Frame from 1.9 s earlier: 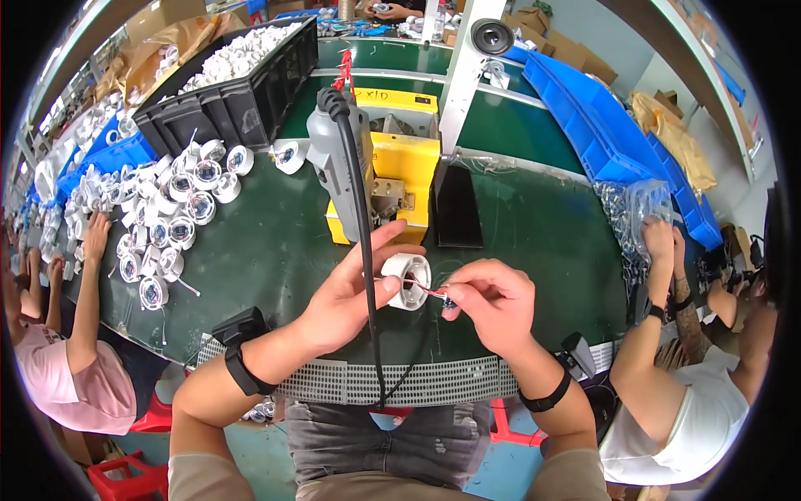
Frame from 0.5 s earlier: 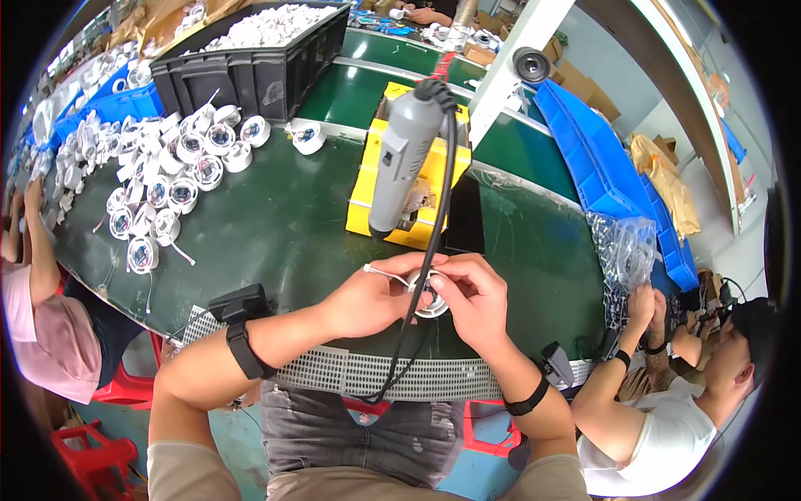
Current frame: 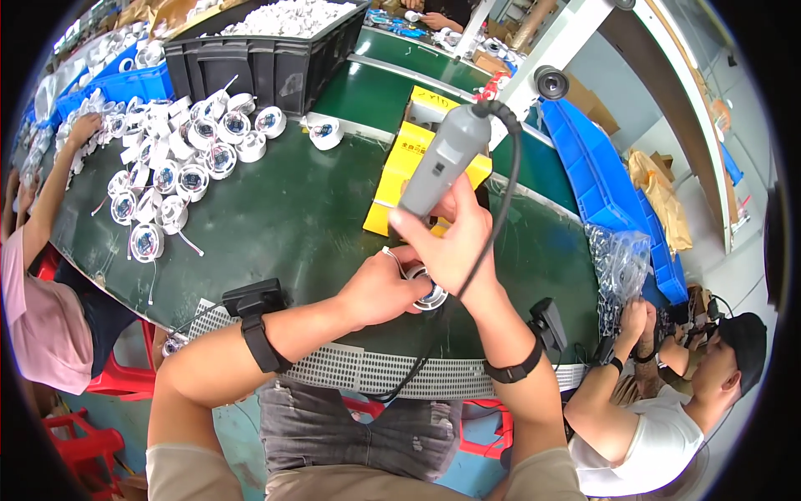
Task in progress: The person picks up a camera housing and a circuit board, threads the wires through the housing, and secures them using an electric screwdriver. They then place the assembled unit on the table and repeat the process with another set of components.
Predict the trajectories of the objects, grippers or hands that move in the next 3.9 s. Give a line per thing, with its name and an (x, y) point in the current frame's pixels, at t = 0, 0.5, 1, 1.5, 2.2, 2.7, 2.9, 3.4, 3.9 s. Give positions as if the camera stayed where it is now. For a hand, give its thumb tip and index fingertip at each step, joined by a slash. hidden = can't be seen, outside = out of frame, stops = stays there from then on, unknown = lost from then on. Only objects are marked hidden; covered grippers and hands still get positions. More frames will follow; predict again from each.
grey electric screwdriver: (443, 163) (527, 145) (517, 146) (522, 145) (518, 200) (509, 198) (503, 196) (525, 185) (431, 162)
white round camera housing with wired board: (425, 288) (415, 276) (412, 271) (411, 265) (410, 266) (409, 266) (409, 266) (375, 215) (338, 159)
left hand: (432, 282)/(434, 266) (427, 271)/(427, 262) (421, 267)/(424, 261) (418, 259)/(420, 255) (415, 254)/(418, 254) (415, 256)/(418, 255) (415, 255)/(418, 253) (288, 177)/(287, 147) (337, 222)/(334, 213)
right hand: (404, 219)/(431, 166) (509, 141)/(513, 119) (508, 140)/(504, 122) (503, 143)/(496, 128) (491, 199)/(485, 179) (480, 200)/(474, 181) (473, 203)/(466, 182) (451, 197)/(469, 174) (382, 197)/(417, 172)

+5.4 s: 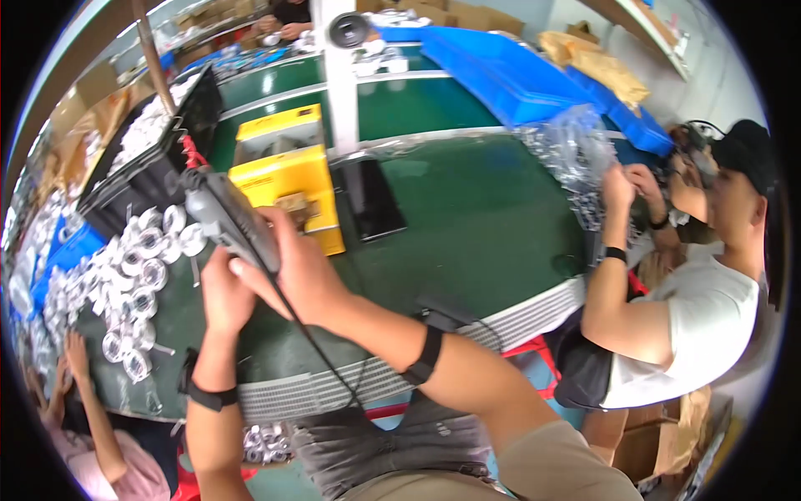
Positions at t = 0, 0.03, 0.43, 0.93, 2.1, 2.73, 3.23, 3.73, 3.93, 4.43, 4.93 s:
grey electric screwdriver: (233, 223) (231, 226) (225, 225) (219, 234) (216, 233) (210, 231) (204, 218) stops
white round camera housing with wired board: hidden hidden hidden hidden (504, 164) (504, 164) (464, 166) (297, 303) (302, 291) (294, 286) (296, 311)
left hand: (247, 262)/(242, 249) (249, 261)/(244, 249) (242, 265)/(233, 252) (244, 263)/(233, 243) (247, 263)/(235, 242) (244, 264)/(238, 242) (230, 255)/(220, 235) (281, 295)/(322, 277) (310, 297)/(320, 276) (317, 312)/(285, 258) (297, 301)/(302, 264)
right hand: (237, 268)/(258, 213) (239, 269)/(256, 216) (234, 270)/(250, 216) (229, 279)/(245, 223) (230, 277)/(244, 220) (229, 269)/(243, 209) (451, 177)/(461, 155) (295, 344)/(280, 266) (303, 336)/(285, 260) (333, 283)/(325, 271) (328, 281)/(315, 272)

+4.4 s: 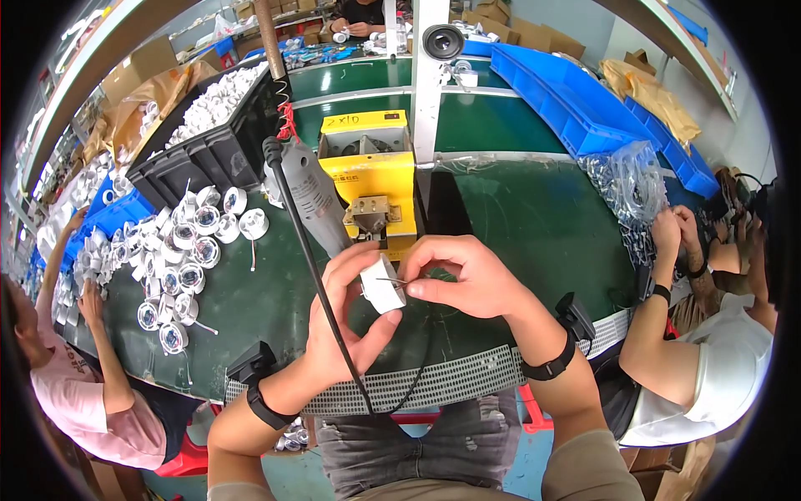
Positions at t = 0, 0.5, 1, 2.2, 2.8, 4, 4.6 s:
grey electric screwdriver: (313, 198) (313, 198) (313, 198) (313, 198) (313, 198) (405, 128) (379, 130)
white round camera housing with wired board: (382, 284) (380, 310) (370, 292) (372, 285) (372, 295) (378, 286) (374, 283)
left hand: (394, 313)/(375, 256) (377, 299)/(385, 263) (347, 256)/(392, 267) (361, 267)/(382, 243) (364, 271)/(387, 236) (389, 277)/(397, 265) (385, 274)/(393, 262)
right hand: (414, 287)/(409, 274) (412, 285)/(398, 273) (414, 303)/(427, 301) (402, 288)/(395, 277) (395, 290)/(392, 273) (403, 136)/(420, 111) (380, 145)/(398, 119)

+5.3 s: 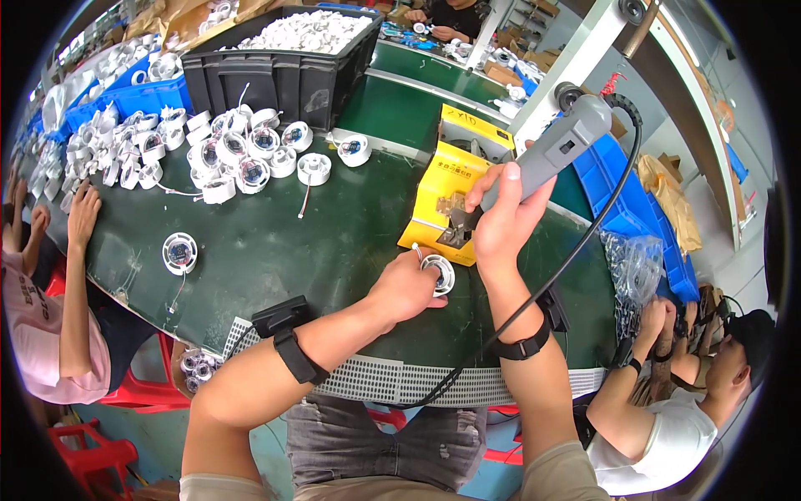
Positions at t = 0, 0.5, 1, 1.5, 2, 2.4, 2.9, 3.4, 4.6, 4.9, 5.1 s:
grey electric screwdriver: (546, 155) (555, 162) (557, 171) (549, 207) (538, 208) (535, 217) (488, 170) (444, 197) (522, 202) stops
white round camera housing with wired board: (436, 274) (436, 274) (435, 274) (435, 274) (436, 274) (436, 283) (304, 171) stops
white round camera housing with wired board: hidden hidden hidden hidden hidden hidden hidden hidden (621, 275) (594, 264) (582, 258)
left hand: (437, 268)/(441, 262) (437, 269)/(442, 263) (435, 268)/(441, 262) (433, 265)/(441, 261) (433, 265)/(442, 261) (431, 268)/(438, 265) (338, 286)/(341, 259) (382, 352)/(383, 338) (363, 405)/(367, 398) (320, 459)/(335, 437) (261, 374)/(273, 338)
right hand: (514, 163)/(525, 142) (520, 165)/(533, 144) (522, 173)/(532, 151) (513, 217)/(519, 187) (501, 218)/(508, 188) (480, 233)/(495, 197) (434, 198)/(478, 171) (392, 213)/(438, 181) (538, 207)/(560, 201) (579, 239)/(611, 247) (567, 250)/(589, 254)

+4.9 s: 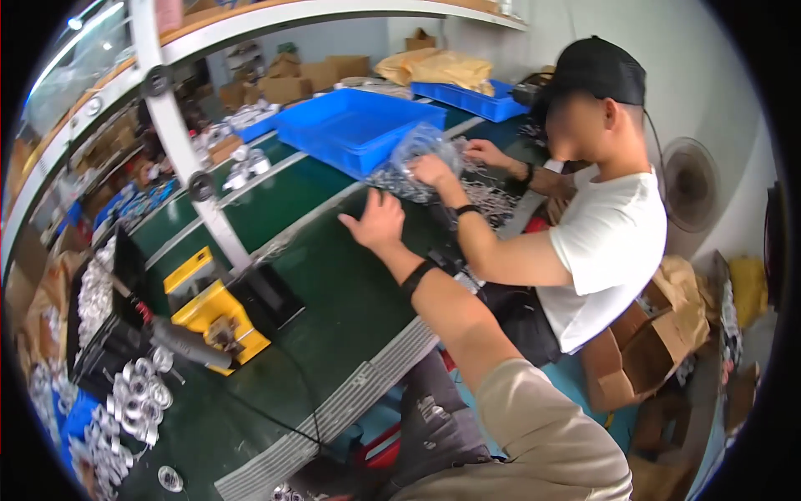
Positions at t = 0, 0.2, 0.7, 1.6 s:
white round camera housing with wired board: (362, 227) (364, 225) (261, 384) (248, 391)
left hand: outside outside/(240, 483) (249, 388)/(252, 370) (229, 386)/(243, 373)
right hand: (345, 218)/(376, 189) (352, 232)/(373, 210) (263, 386)/(232, 332) (268, 378)/(269, 387)

